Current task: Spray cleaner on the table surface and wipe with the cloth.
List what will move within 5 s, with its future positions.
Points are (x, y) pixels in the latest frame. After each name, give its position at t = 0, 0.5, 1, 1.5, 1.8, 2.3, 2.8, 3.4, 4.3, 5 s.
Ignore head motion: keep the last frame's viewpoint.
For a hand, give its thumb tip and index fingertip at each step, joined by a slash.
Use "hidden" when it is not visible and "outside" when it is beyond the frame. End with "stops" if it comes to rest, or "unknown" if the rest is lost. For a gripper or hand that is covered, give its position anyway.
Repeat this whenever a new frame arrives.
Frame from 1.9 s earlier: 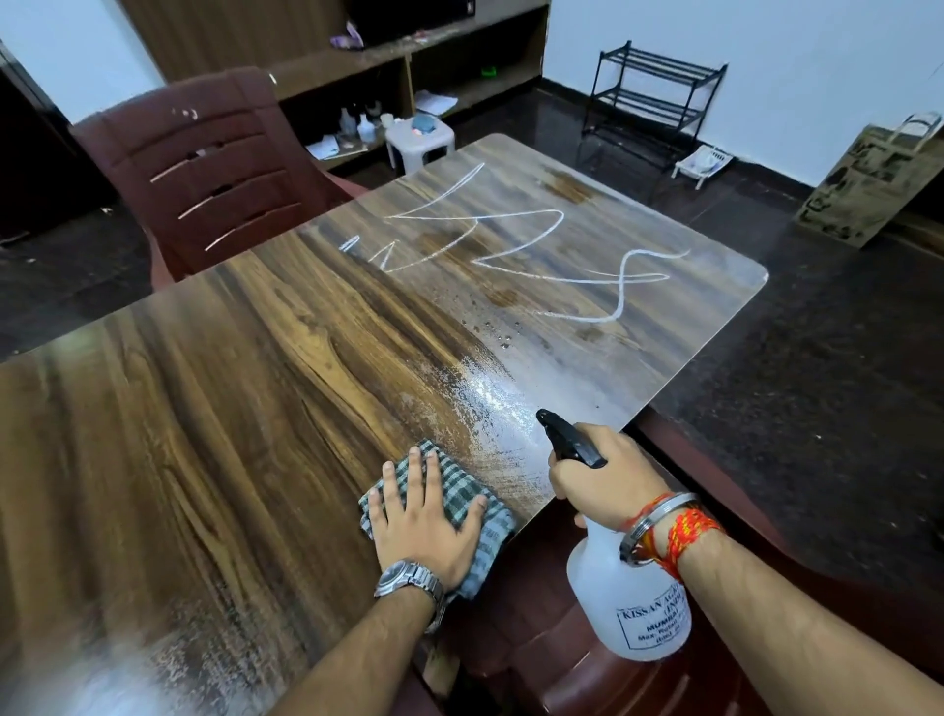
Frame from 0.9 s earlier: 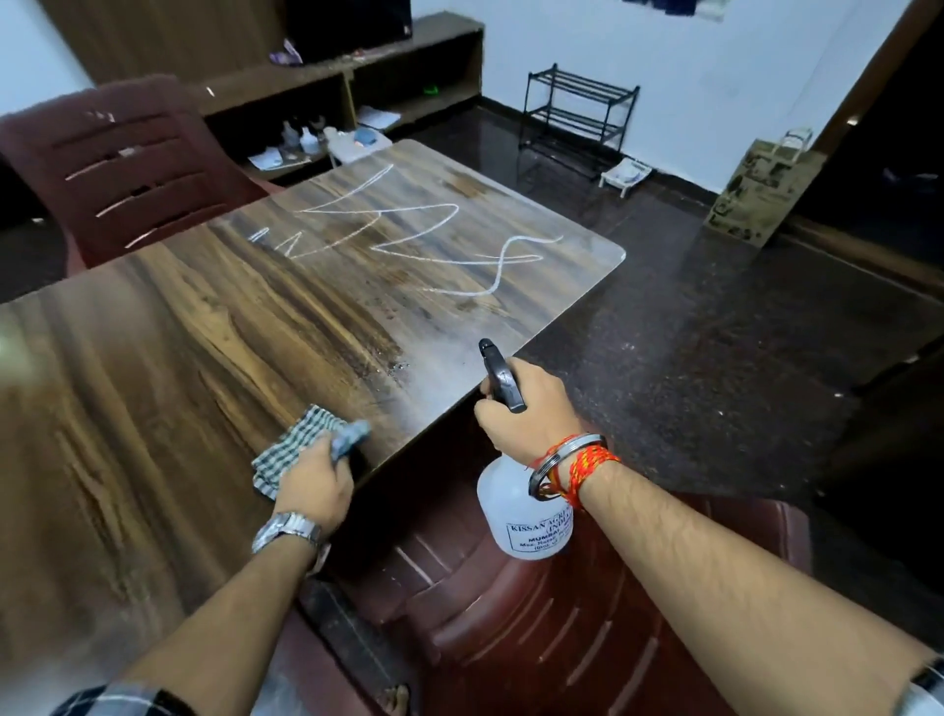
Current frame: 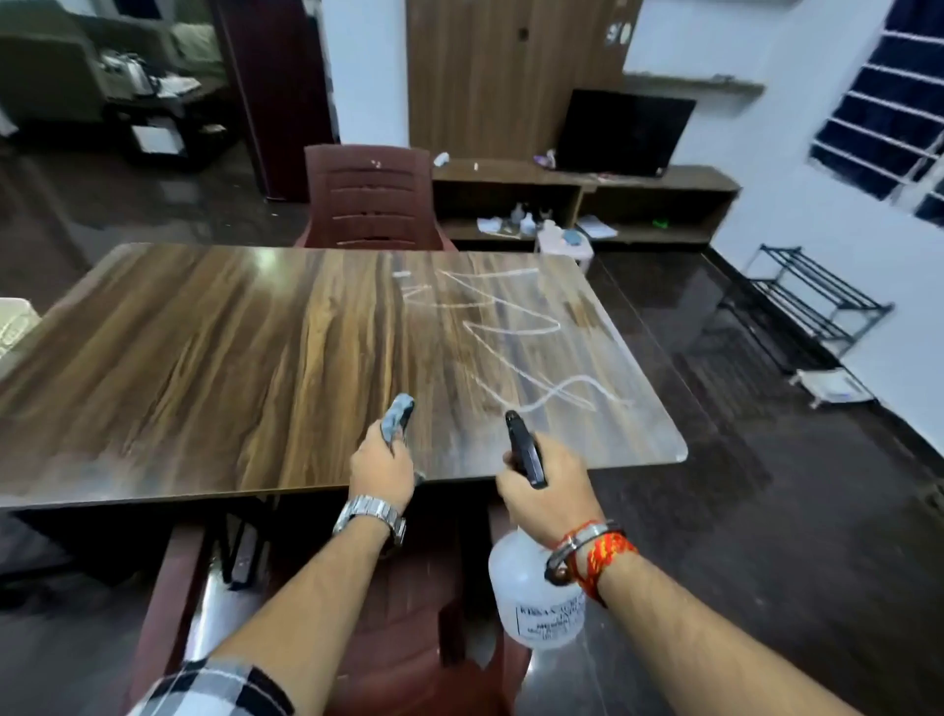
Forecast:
green checkered cloth: (398, 419) (422, 438) (428, 411) (404, 316) (394, 283) (408, 255) (478, 266) (467, 298) (527, 374) (531, 415)
white spray bottle with black nozzle: (534, 568) (603, 422) (601, 362) (531, 302) (509, 287) (520, 271) (539, 271) (563, 291) (623, 335) (659, 375)
left hand: (391, 425)/(394, 427) (483, 436)/(447, 426) (475, 389)/(429, 394) (440, 294)/(398, 300) (424, 268)/(378, 274) (445, 244)/(405, 246) (508, 277)/(493, 258) (511, 296)/(473, 289) (577, 361)/(523, 360) (573, 386)/(514, 394)
right hand: (511, 472)/(514, 470) (557, 371)/(567, 369) (560, 319)/(567, 320) (486, 272)/(495, 272) (467, 257)/(474, 261) (489, 244)/(492, 249) (508, 239)/(512, 242) (529, 255)/(531, 263) (580, 299)/(587, 300) (611, 340)/(614, 344)

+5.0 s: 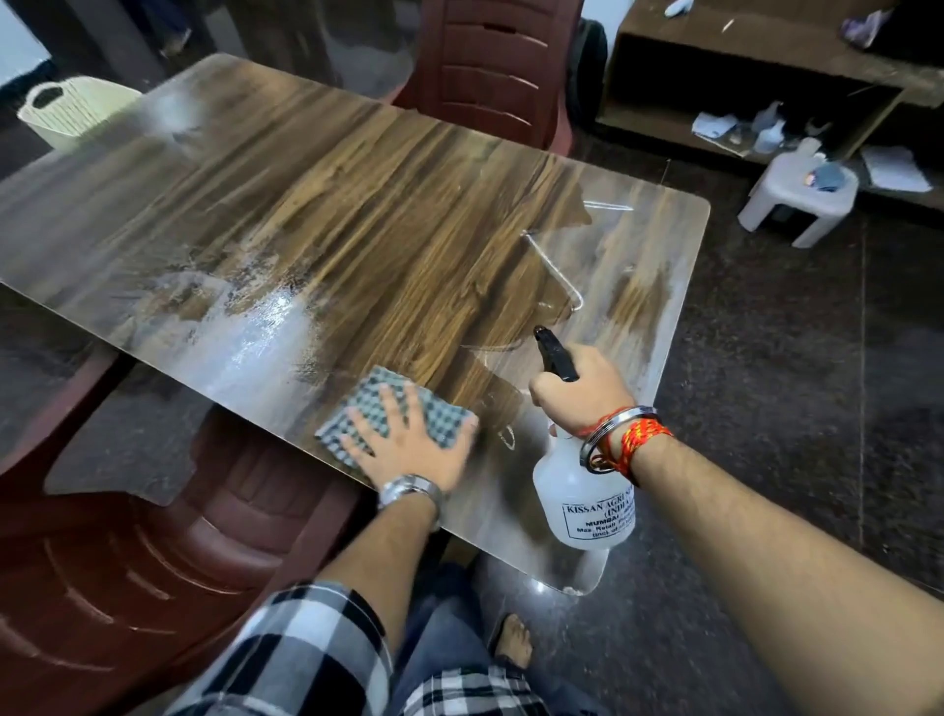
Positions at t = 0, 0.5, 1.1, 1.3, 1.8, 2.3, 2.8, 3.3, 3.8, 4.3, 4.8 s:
green checkered cloth: (391, 421) (480, 411) (536, 241) (576, 236) (553, 172) (666, 211) (614, 191) (615, 264) (609, 378) (477, 433) (539, 472)
white spray bottle with black nozzle: (583, 480) (580, 445) (618, 325) (616, 289) (633, 278) (669, 300) (673, 336) (662, 371) (664, 459) (622, 524) (606, 573)
left hand: (473, 414)/(405, 381) (533, 448)/(508, 386) (598, 259)/(559, 226) (615, 260)/(604, 230) (605, 182)/(571, 153) (713, 232)/(696, 196) (667, 210)/(636, 182) (653, 290)/(641, 258) (636, 443)/(636, 414) (538, 487)/(511, 442) (577, 565)/(596, 483)
right hand: (539, 383)/(550, 390) (549, 352)/(560, 360) (618, 254)/(619, 263) (618, 225)/(621, 235) (638, 225)/(639, 228) (681, 239)/(684, 242) (690, 261)/(689, 267) (675, 286)/(673, 295) (668, 352)/(670, 361) (629, 412)/(634, 423) (614, 456)/(623, 462)

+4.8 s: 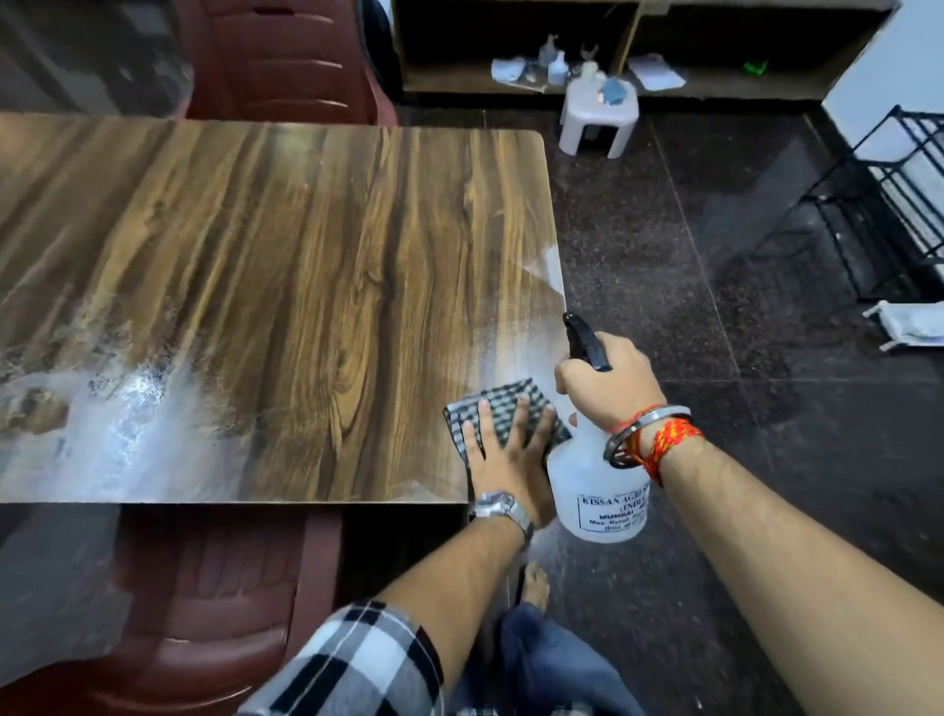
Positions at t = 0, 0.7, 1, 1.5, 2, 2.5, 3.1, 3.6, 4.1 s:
green checkered cloth: (503, 421) (525, 279) (493, 292) (421, 381) (317, 532) (252, 552) outside outside outside
white spray bottle with black nozzle: (597, 468) (623, 466) (642, 465) (552, 461) (509, 499) (432, 491) (157, 592) outside outside
left hand: (566, 482)/(553, 407) (578, 284)/(554, 254) (540, 292)/(521, 266) (425, 363)/(419, 364) (280, 494)/(288, 503) (208, 508)/(215, 517) outside unknown
right hand: (565, 371)/(572, 375) (600, 358)/(607, 365) (609, 364)/(613, 366) (496, 382)/(501, 385) (440, 448)/(440, 442) (336, 452)/(364, 449) outside unknown

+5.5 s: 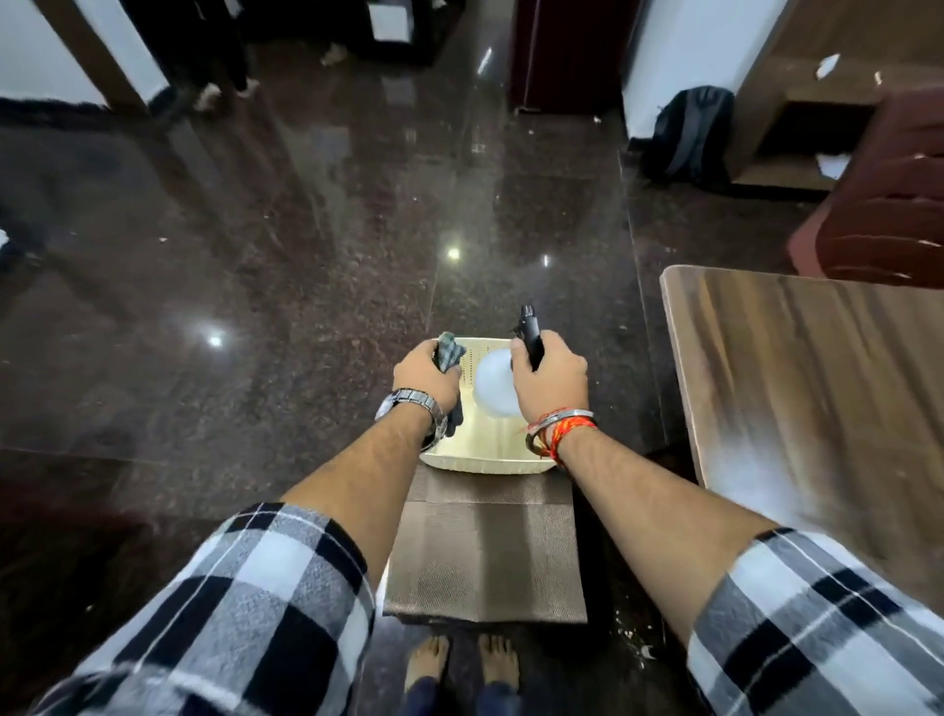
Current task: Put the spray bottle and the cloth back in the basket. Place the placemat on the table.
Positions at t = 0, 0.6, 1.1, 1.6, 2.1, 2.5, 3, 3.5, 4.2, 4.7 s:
green checkered cloth: (450, 369) (460, 409) stops
white spray bottle with black nozzle: (503, 378) (509, 407) (517, 407) stops
brown woven placemat: (487, 543) (487, 543) (487, 543) (480, 540) (478, 538) (480, 546) (615, 572) outside outside outside
left hand: (456, 364)/(449, 348) (465, 388)/(446, 370) (369, 444)/(369, 442) (416, 530)/(390, 513) (402, 531)/(396, 533) (408, 534)/(403, 517) (502, 476)/(494, 434) outside outside outside
right hand: (518, 337)/(526, 356) (519, 376)/(525, 379) (561, 473)/(564, 471) (533, 546)/(564, 534) (548, 542)/(565, 545) (571, 550)/(575, 556) (763, 550)/(778, 543) outside outside outside

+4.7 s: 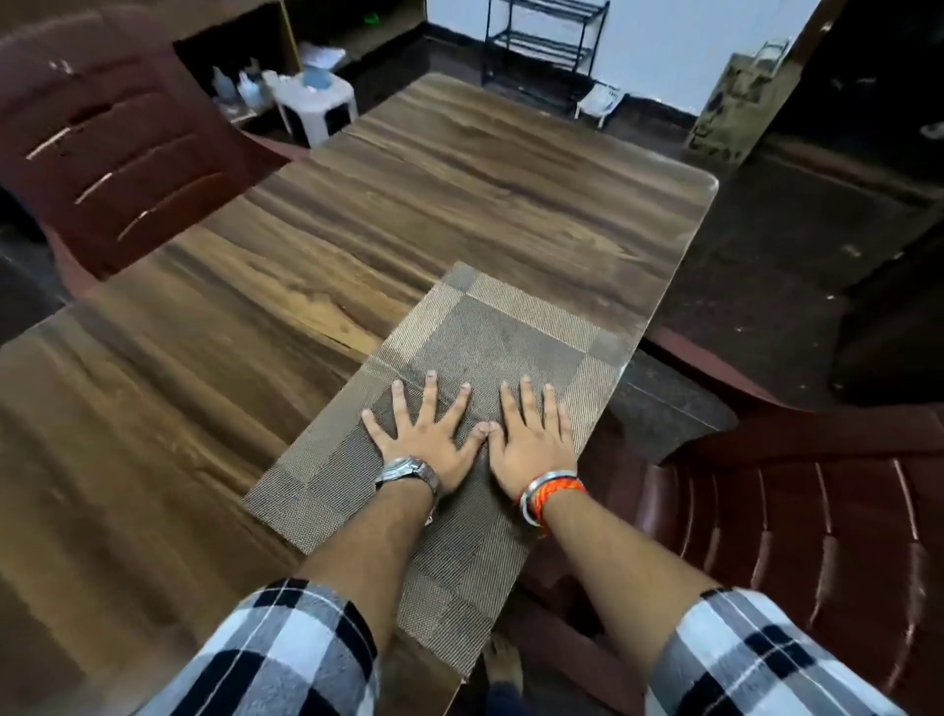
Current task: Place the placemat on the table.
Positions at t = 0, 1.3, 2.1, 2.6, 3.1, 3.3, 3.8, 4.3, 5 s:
brown woven placemat: (450, 443) (473, 406) (513, 365) stops
brown woven placemat: outside outside outside outside outside outside outside outside (148, 535)
left hand: (485, 420)/(466, 381) (511, 379)/(492, 344) (53, 710)/(59, 696) outside outside outside outside outside (158, 477)/(141, 440)
right hand: (495, 421)/(508, 379) (520, 381)/(538, 342) (149, 659)/(173, 656) outside outside outside outside outside (143, 501)/(183, 440)

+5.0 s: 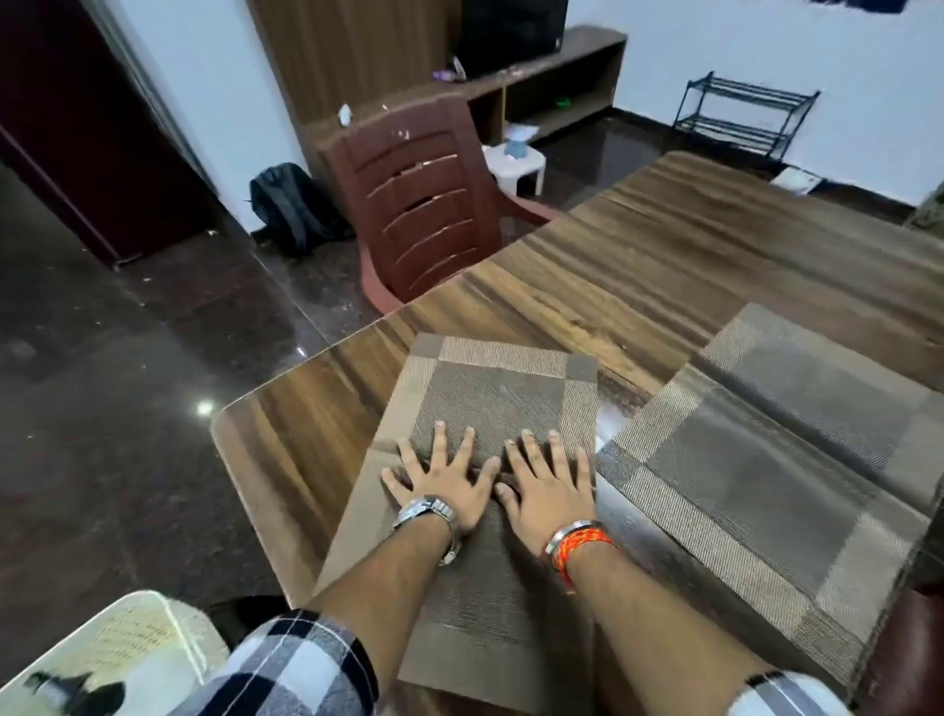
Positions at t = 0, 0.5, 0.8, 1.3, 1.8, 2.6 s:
brown woven placemat: (479, 509) (477, 393) (510, 351) (535, 323) (542, 312) (544, 311)
left hand: (495, 461)/(472, 427) (503, 354)/(490, 323) (536, 320)/(525, 293) (560, 294)/(553, 270) (546, 297)/(533, 277) (550, 296)/(540, 277)
right hand: (502, 479)/(509, 435) (500, 374)/(514, 346) (531, 338)/(547, 316) (552, 310)/(571, 292) (557, 303)/(576, 287) (562, 301)/(578, 285)

